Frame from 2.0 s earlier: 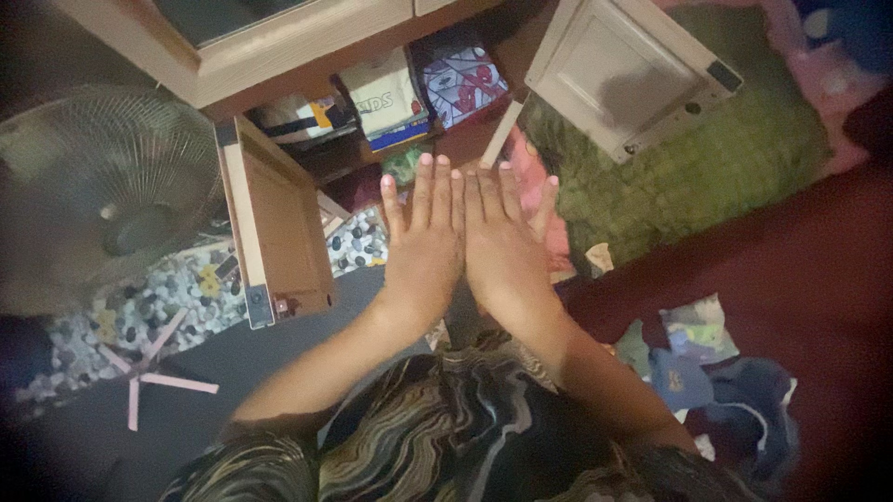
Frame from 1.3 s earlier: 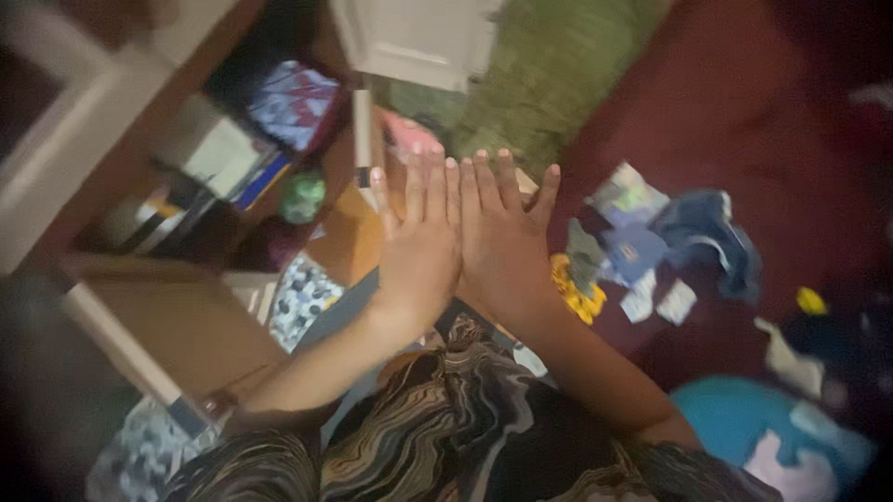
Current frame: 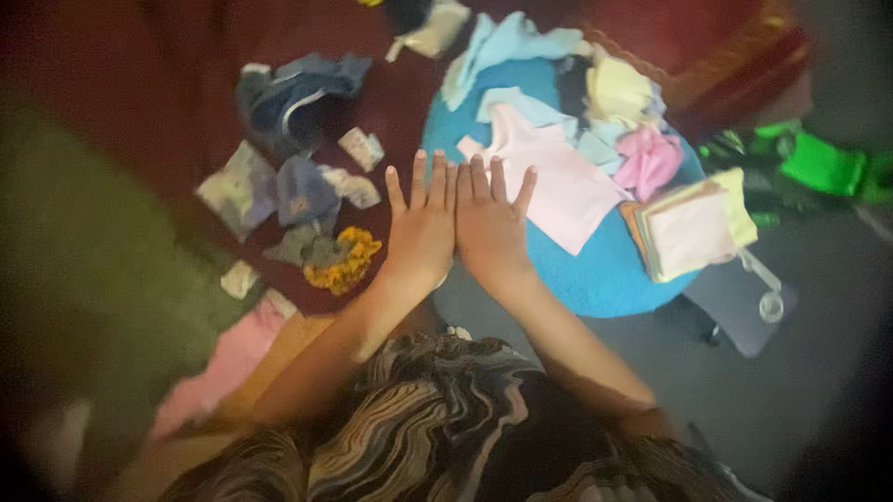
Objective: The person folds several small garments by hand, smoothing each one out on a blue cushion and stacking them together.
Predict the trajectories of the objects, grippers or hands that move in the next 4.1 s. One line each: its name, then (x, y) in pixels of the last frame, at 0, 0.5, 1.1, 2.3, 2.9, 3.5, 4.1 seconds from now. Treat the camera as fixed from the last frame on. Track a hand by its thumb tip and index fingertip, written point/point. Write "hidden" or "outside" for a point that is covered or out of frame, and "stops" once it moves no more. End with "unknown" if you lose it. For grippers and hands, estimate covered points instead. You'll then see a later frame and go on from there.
pale pink tank top: (553, 181) (573, 168) (523, 222) (560, 187) (572, 185) (604, 206) (593, 219)
left hand: (445, 217)/(450, 163) (516, 180)/(537, 146) (519, 175)/(523, 168) (524, 167)/(537, 139) (539, 136)/(545, 118) (602, 186)/(618, 171) (620, 175)/(624, 158)
right hand: (471, 219)/(468, 166) (532, 199)/(549, 157) (581, 205)/(583, 199) (637, 189)/(644, 168) (631, 190)/(646, 178) (626, 191)/(646, 161) (648, 165)/(690, 110)

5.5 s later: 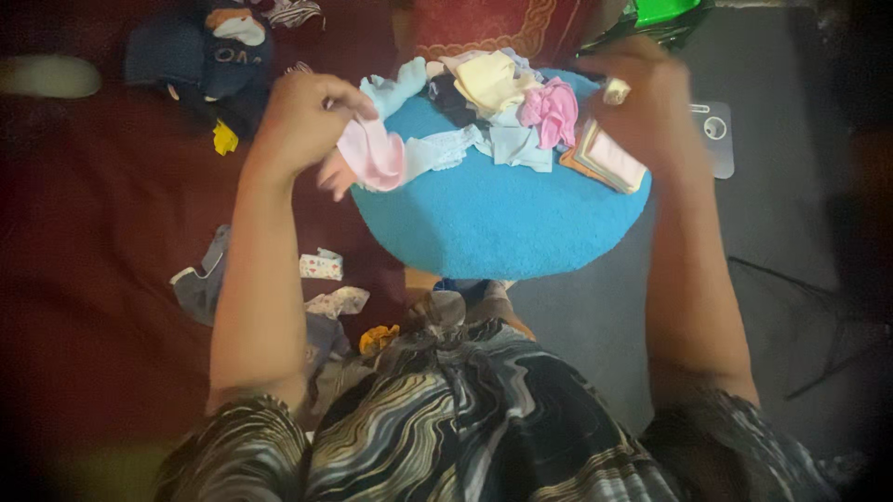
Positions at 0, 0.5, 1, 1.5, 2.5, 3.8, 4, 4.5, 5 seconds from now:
pale pink tank top: (368, 153) (416, 118) (431, 119) (453, 117) (449, 110) (471, 222) (473, 226) (489, 199) (488, 184)
left hand: (348, 107)/(369, 105) (365, 54)/(384, 32) (329, 75)/(339, 69) (356, 93)/(349, 82) (322, 60)/(326, 51) (441, 172)/(445, 162) (432, 199)/(421, 173) (410, 216)/(413, 208) (441, 228)/(447, 217)
right hand: (603, 96)/(587, 68) (421, 187)/(435, 149) (537, 114)/(539, 104) (574, 107)/(569, 92) (571, 65)/(575, 48) (541, 192)/(540, 179) (510, 254)/(507, 242) (516, 254)/(509, 239) (534, 245)/(526, 236)

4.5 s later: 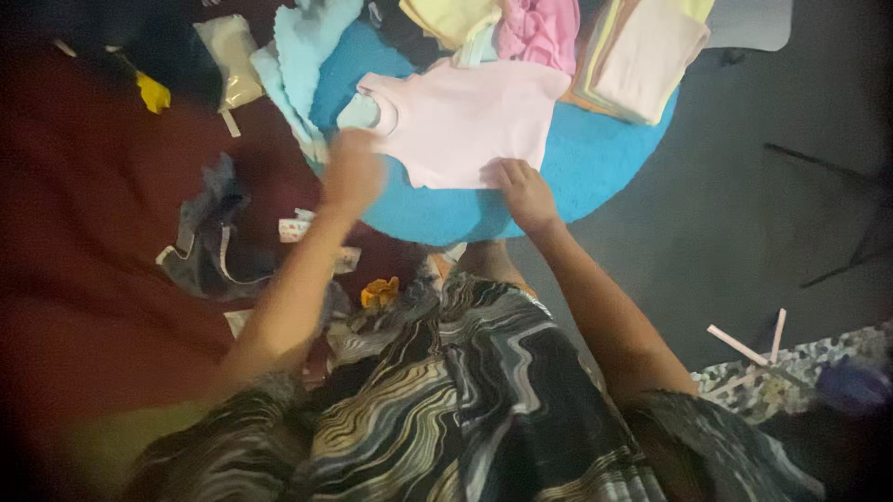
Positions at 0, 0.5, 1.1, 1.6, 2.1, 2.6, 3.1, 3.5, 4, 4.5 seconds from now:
pale pink tank top: (463, 123) (460, 104) (462, 126) (466, 148) (461, 152) (463, 140) (461, 142) (461, 142) (463, 148) (460, 149)
left hand: (374, 156)/(376, 146) (412, 166)/(418, 151) (416, 145)/(403, 140) (431, 169)/(417, 154) (415, 117)/(421, 102) (428, 100)/(426, 70) (403, 104)/(406, 100) (429, 139)/(445, 104) (458, 179)/(463, 139) (421, 124)/(414, 118)
right hand: (502, 186)/(492, 169) (521, 174)/(511, 164) (531, 155)/(517, 161) (541, 179)/(545, 170) (526, 125)/(533, 113) (550, 111)/(551, 102) (542, 131)/(540, 112) (545, 118)/(553, 121) (522, 130)/(541, 139) (529, 120)/(534, 111)

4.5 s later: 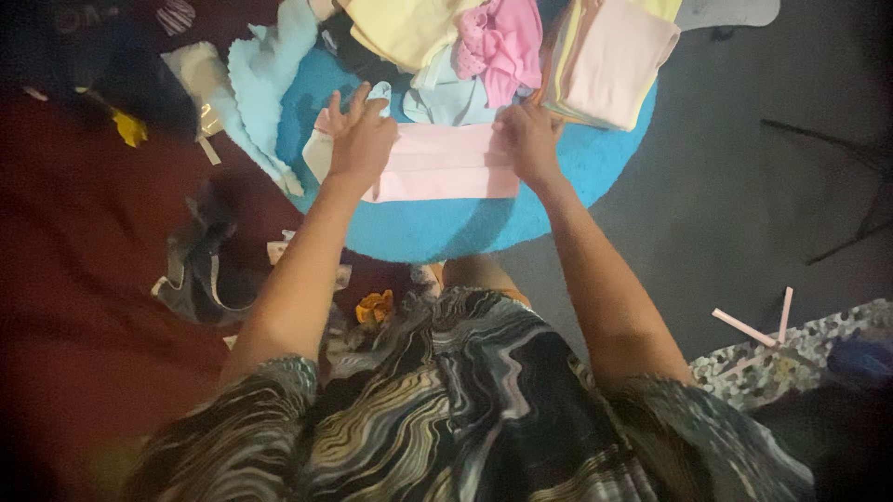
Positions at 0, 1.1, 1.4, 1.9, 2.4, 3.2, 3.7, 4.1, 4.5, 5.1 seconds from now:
pale pink tank top: (434, 162) (435, 151) (438, 151) (433, 154) (432, 154) (500, 154) (455, 148) (443, 155) (465, 163) (655, 66)
left hand: (393, 140)/(386, 135) (410, 176)/(398, 175) (394, 155)/(377, 144) (380, 138)/(380, 131) (415, 165)/(412, 125) (421, 135)/(414, 112) (393, 127)/(411, 128) (459, 199)/(462, 203) (470, 192)/(467, 185) (582, 85)/(578, 55)
right hand: (500, 127)/(504, 117) (506, 183)/(509, 177) (509, 156)/(518, 140) (501, 154)/(496, 145) (492, 134)/(511, 147) (576, 141)/(593, 136) (428, 160)/(443, 132) (477, 132)/(477, 114) (501, 164)/(501, 171) (667, 107)/(659, 81)

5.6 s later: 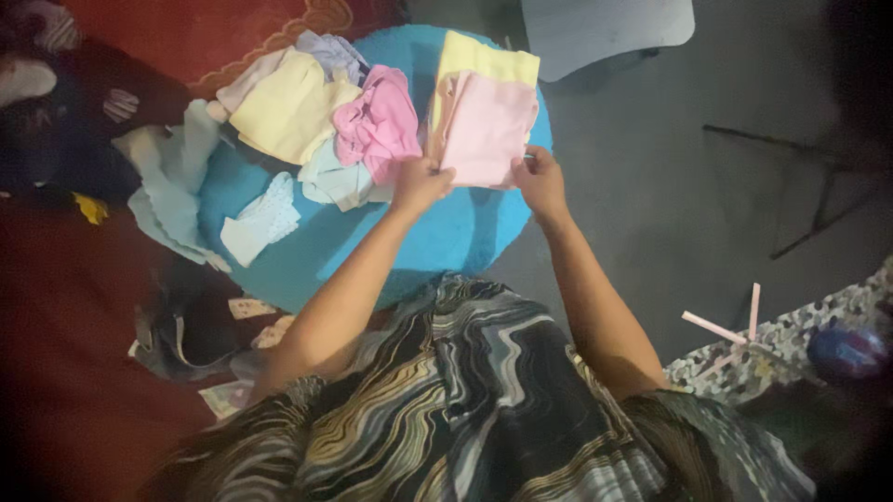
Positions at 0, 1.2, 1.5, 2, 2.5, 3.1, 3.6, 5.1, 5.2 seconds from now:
pale pink tank top: (487, 131) (284, 90) stops
pale yellow tank top: (289, 109) (284, 94) (280, 88) (268, 103) (259, 144) (258, 176) (355, 166) (359, 183) (361, 178)
bright pink garment: (377, 123) (357, 127) (324, 115) (273, 108) (168, 94) stops
left hand: (452, 171)/(448, 179) (314, 124)/(295, 118) (274, 116)/(259, 130) (331, 150)/(283, 108) (220, 171)/(240, 128) (166, 144)/(205, 118) (335, 170)/(340, 157) (347, 216)/(341, 199) (337, 208)/(338, 205)
right hand: (514, 159)/(516, 149) (391, 151)/(376, 124) (363, 146)/(348, 106) (306, 98)/(305, 110) (244, 113)/(249, 102) (256, 127)/(273, 71) (358, 157)/(359, 135) (381, 213)/(375, 195) (351, 221)/(340, 197)

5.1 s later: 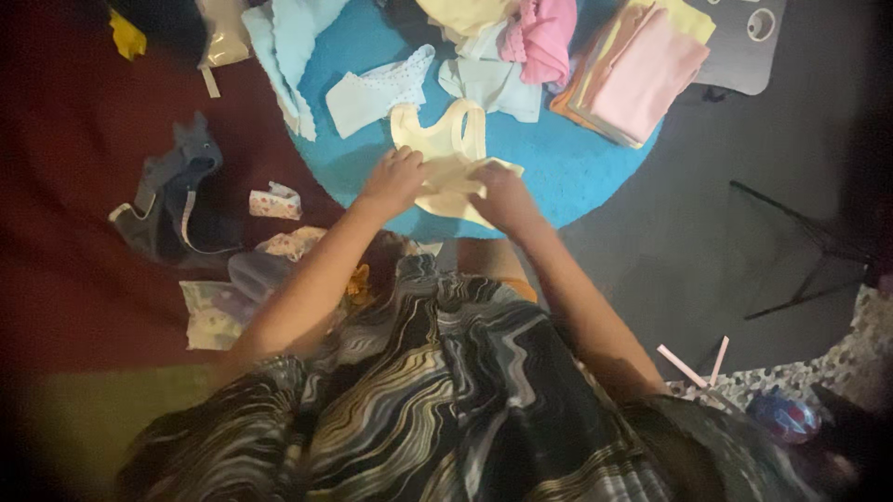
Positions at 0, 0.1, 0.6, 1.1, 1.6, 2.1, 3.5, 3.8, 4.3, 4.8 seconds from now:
pale yellow tank top: (451, 160) (457, 157) (451, 137) (444, 103) (494, 139) (471, 193) outside (470, 124) (467, 65) (453, 68)
left hand: (431, 190)/(428, 171) (423, 179)/(424, 176) (432, 103)/(419, 88) (377, 67)/(361, 51) (494, 115)/(483, 65) (483, 114)/(480, 83) outside (360, 107)/(367, 100) (341, 68)/(345, 46) (305, 60)/(300, 38)
right hand: (471, 199)/(470, 179) (443, 199)/(441, 171) (514, 130)/(518, 115) (560, 116)/(567, 96) (509, 102)/(505, 45) (493, 101)/(502, 63) (681, 6)/outside (591, 124)/(582, 109) (615, 29)/(620, 14) (600, 41)/(597, 18)

